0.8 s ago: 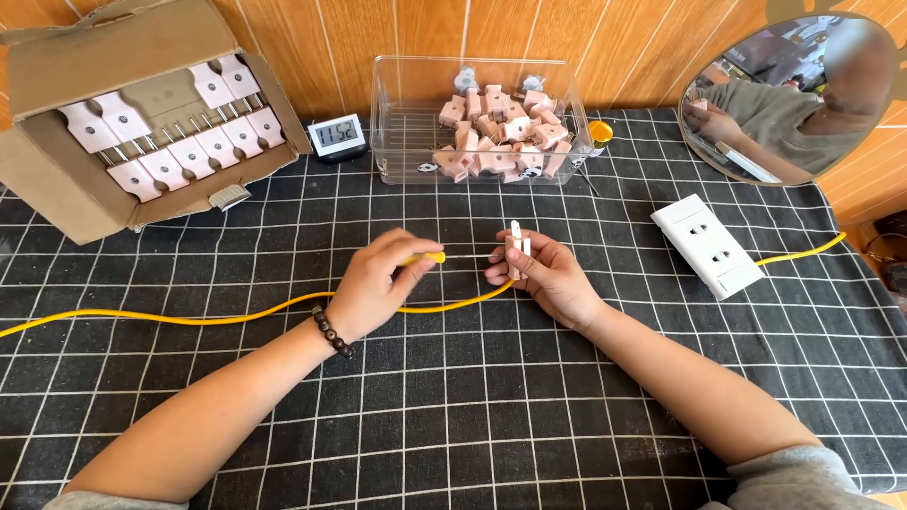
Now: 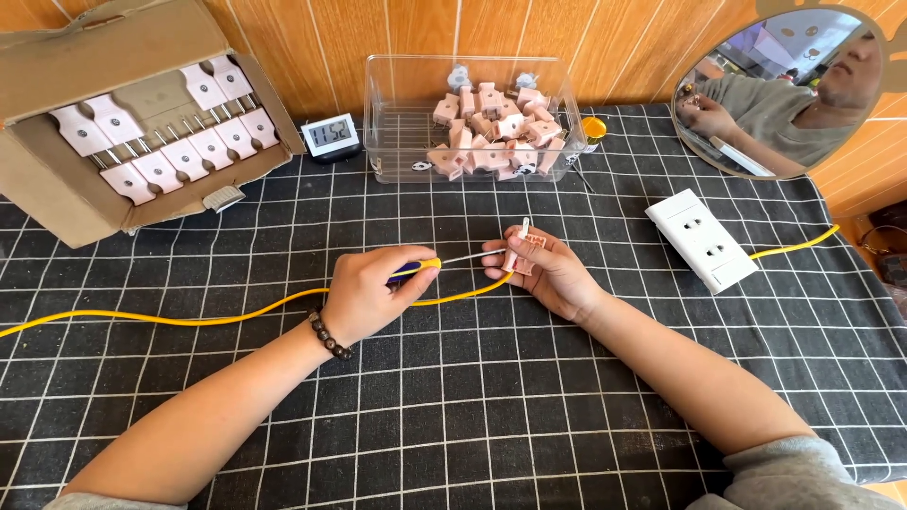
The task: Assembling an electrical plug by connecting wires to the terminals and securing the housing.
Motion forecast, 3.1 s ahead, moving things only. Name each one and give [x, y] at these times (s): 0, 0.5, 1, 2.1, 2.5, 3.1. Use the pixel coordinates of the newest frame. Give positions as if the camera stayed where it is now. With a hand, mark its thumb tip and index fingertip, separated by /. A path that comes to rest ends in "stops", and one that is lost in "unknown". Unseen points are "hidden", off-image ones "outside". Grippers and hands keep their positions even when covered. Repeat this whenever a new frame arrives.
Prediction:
yellow and blue screwdriver: [432, 264] [439, 264] [458, 332] [453, 293] [438, 261] [442, 265]
pink plug housing: [522, 252] [517, 250] [530, 242] [571, 224] stops
left hand: [432, 268]/[437, 254] [434, 273]/[446, 255] [446, 317]/[449, 308] [450, 307]/[453, 268] [431, 273]/[441, 254] [425, 278]/[444, 263]
right hand: [509, 238]/[497, 234] [515, 230]/[495, 227] [541, 214]/[515, 215] [524, 230]/[518, 223] [521, 241]/[512, 232] [518, 251]/[514, 243]

